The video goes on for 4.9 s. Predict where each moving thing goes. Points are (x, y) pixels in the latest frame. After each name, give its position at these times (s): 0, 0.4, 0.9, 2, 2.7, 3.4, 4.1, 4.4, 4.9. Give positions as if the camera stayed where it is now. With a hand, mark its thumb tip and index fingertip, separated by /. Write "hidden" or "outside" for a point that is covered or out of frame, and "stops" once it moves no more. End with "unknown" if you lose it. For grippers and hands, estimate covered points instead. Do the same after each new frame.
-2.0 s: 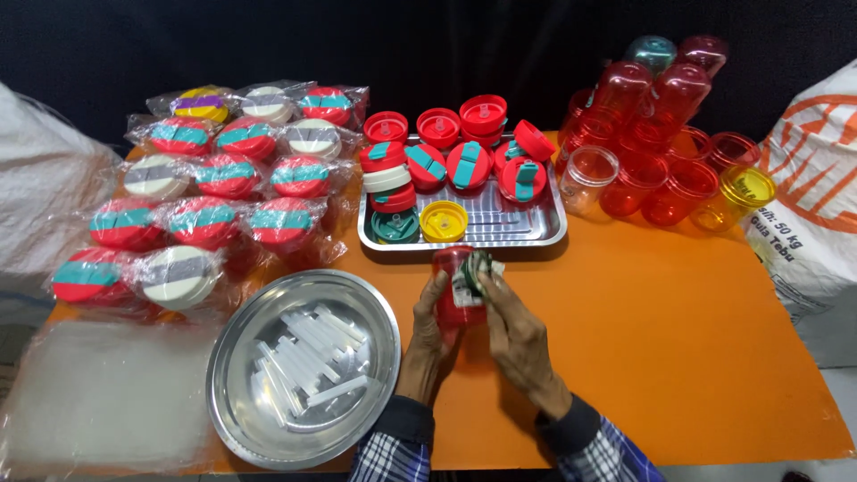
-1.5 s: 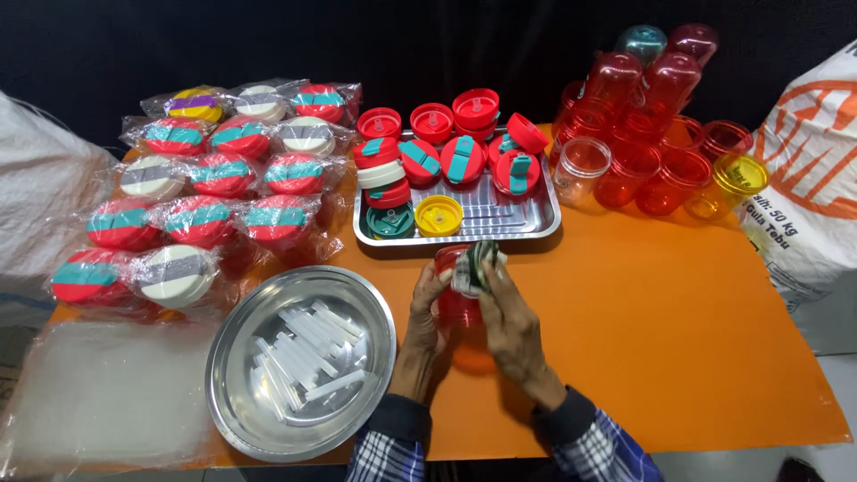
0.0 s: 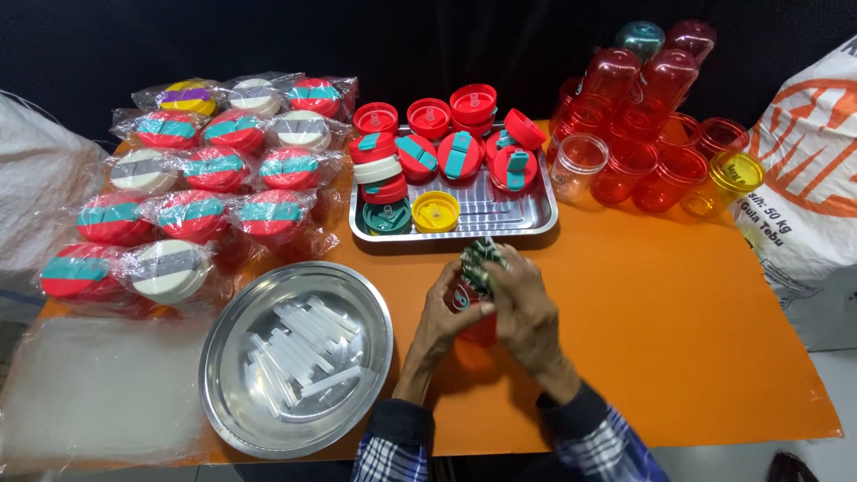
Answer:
translucent red plastic cup: (473, 305) (479, 288) (486, 315) (474, 282) (471, 269) (578, 254) (601, 232) stops
green and white patterned cloth: (481, 262) (516, 309) (485, 273) (514, 287) (501, 330) (517, 336) (515, 320) (516, 322) (505, 328)
left hand: (492, 313)/(476, 266) (477, 290)/(465, 255) (502, 322)/(486, 276) (463, 280)/(450, 258) (473, 269)/(435, 255) (512, 274)/(490, 254) (508, 304)/(495, 287) (508, 303)/(496, 291) (483, 289)/(484, 273)
right hand: (492, 281)/(482, 266) (510, 272)/(490, 273) (502, 266)/(484, 258) (508, 276)/(492, 274) (521, 312)/(522, 303) (557, 273)/(625, 232) (577, 233)/(635, 203) (567, 268)/(629, 236) (507, 334)/(512, 305)

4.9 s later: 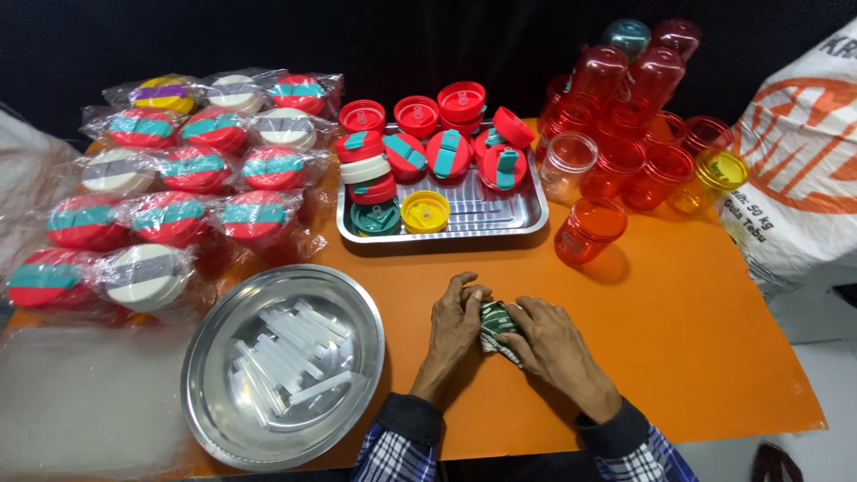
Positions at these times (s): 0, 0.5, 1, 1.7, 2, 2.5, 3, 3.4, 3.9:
red lid with teal flip tab: (503, 167) (503, 167) (499, 166) (488, 194) (480, 196) (458, 236) (452, 260) (463, 263) (459, 269)
left hand: (476, 290)/(476, 274) (433, 255)/(417, 237) (450, 227)/(442, 205) (461, 230)/(456, 211) (469, 231)/(448, 213) (450, 231)/(433, 215) (437, 251)/(441, 236) (460, 264)/(454, 239) (465, 260)/(453, 244)
right hand: (501, 335)/(505, 305) (443, 249)/(446, 239) (500, 181)/(506, 142) (503, 187)/(496, 181) (493, 197)/(489, 185) (475, 236)/(471, 223) (461, 264)/(486, 219) (472, 261)/(477, 233) (472, 258)/(468, 237)

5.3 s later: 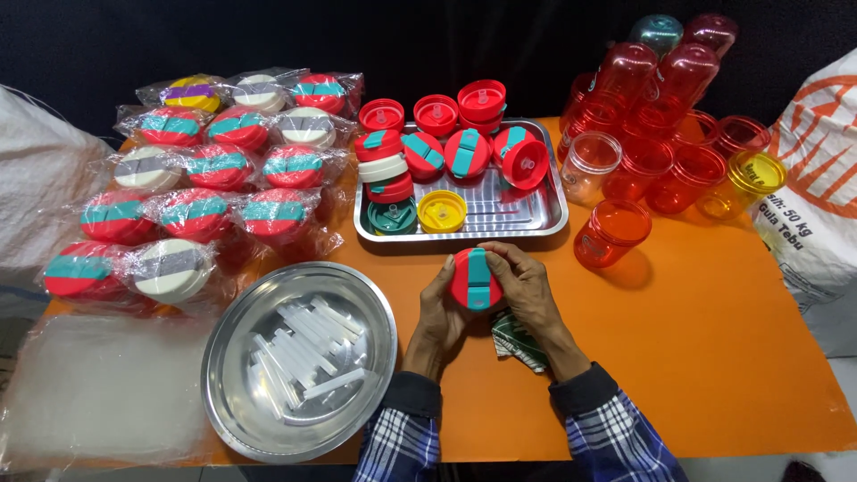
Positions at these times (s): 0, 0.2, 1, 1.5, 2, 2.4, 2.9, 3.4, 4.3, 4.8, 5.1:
green and white patterned cloth: (517, 340) (517, 340) (498, 347) (536, 318) (508, 257) (496, 270) (450, 255) (443, 285) (437, 281) (452, 285) (450, 281)
red lid with teal flip tab: (477, 278) (476, 280) (466, 267) (454, 268) (481, 280) (465, 271) (457, 282) (440, 268) (447, 269) (449, 279) (451, 278)
left hand: (451, 258)/(476, 254) (453, 266)/(477, 255) (444, 262)/(469, 249) (414, 255)/(459, 247) (506, 302)/(472, 242) (476, 277)/(449, 247) (428, 253)/(458, 241) (400, 253)/(446, 249) (410, 250)/(451, 257) (415, 242)/(460, 262) (411, 249)/(452, 265)
right hand: (487, 252)/(479, 244) (489, 248)/(483, 242) (522, 359)/(508, 334) (540, 325)/(539, 311) (513, 263)/(516, 247) (494, 271)/(499, 265) (468, 268)/(459, 264) (470, 296)/(458, 282) (451, 306)/(448, 304) (467, 290)/(462, 264) (461, 285)/(469, 272)

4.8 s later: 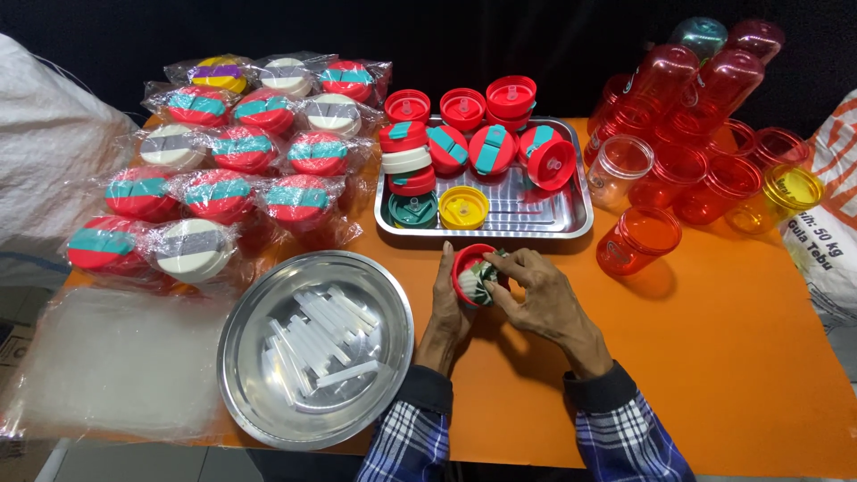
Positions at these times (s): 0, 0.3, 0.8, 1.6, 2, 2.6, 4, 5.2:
green and white patterned cloth: (479, 278) (476, 275) (483, 283) (484, 264) (492, 262) (494, 261) (469, 282) (507, 246)
red lid with teal flip tab: (474, 273) (475, 272) (465, 267) (486, 284) (477, 278) (472, 273) (474, 266) (490, 266)
left hand: (441, 234)/(486, 256) (436, 240)/(477, 259) (423, 242)/(450, 259) (460, 252)/(489, 254) (444, 251)/(475, 251) (437, 248)/(469, 255) (443, 246)/(479, 252) (472, 261)/(478, 249)
right hand: (490, 286)/(486, 259) (484, 280)/(492, 268) (486, 299)/(479, 282) (493, 271)/(492, 244) (507, 271)/(498, 264) (499, 279)/(498, 274) (481, 303)/(470, 285) (522, 265)/(513, 243)

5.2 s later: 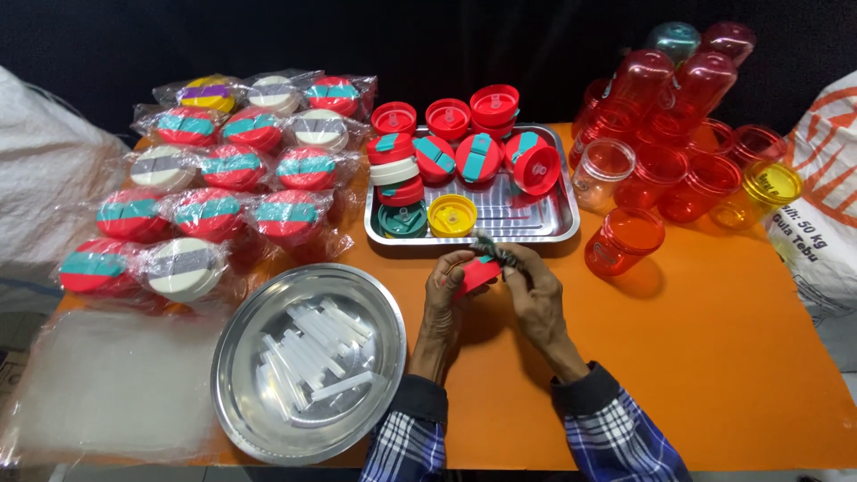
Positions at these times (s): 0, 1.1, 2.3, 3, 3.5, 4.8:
green and white patterned cloth: (493, 252) (468, 267) (453, 274) (435, 279) (488, 241) (647, 315)
red lid with teal flip tab: (478, 272) (452, 266) (453, 266) (455, 269) (486, 288) (500, 296)
left hand: (459, 267)/(466, 255) (425, 250)/(454, 247) (421, 256)/(459, 257) (432, 254)/(459, 260) (466, 258)/(491, 263) (530, 312)/(506, 270)
right hand: (508, 269)/(498, 249) (478, 286)/(470, 266) (456, 304)/(448, 280) (448, 313)/(436, 293) (499, 259)/(491, 245) (633, 334)/(647, 308)

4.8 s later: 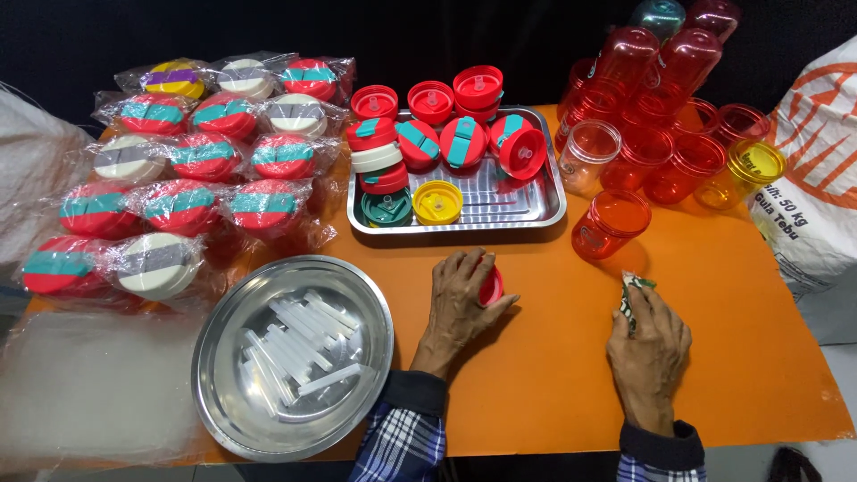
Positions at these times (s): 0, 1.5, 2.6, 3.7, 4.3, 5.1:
green and white patterned cloth: (632, 297) (640, 314) stops
red lid with teal flip tab: (486, 284) (454, 292) (454, 292) (459, 276) stops
short translucent plastic straw: hidden hidden (429, 264) (474, 258) (473, 261) (466, 264)
left hand: (516, 299)/(492, 257) (326, 385)/(316, 333) (439, 351)/(417, 324) (471, 283)/(462, 272) stops
right hand: (618, 317)/(631, 290) (353, 335)/(343, 330) (427, 268)/(427, 261) (467, 268)/(463, 260) (466, 270)/(459, 261) (463, 274)/(465, 267)

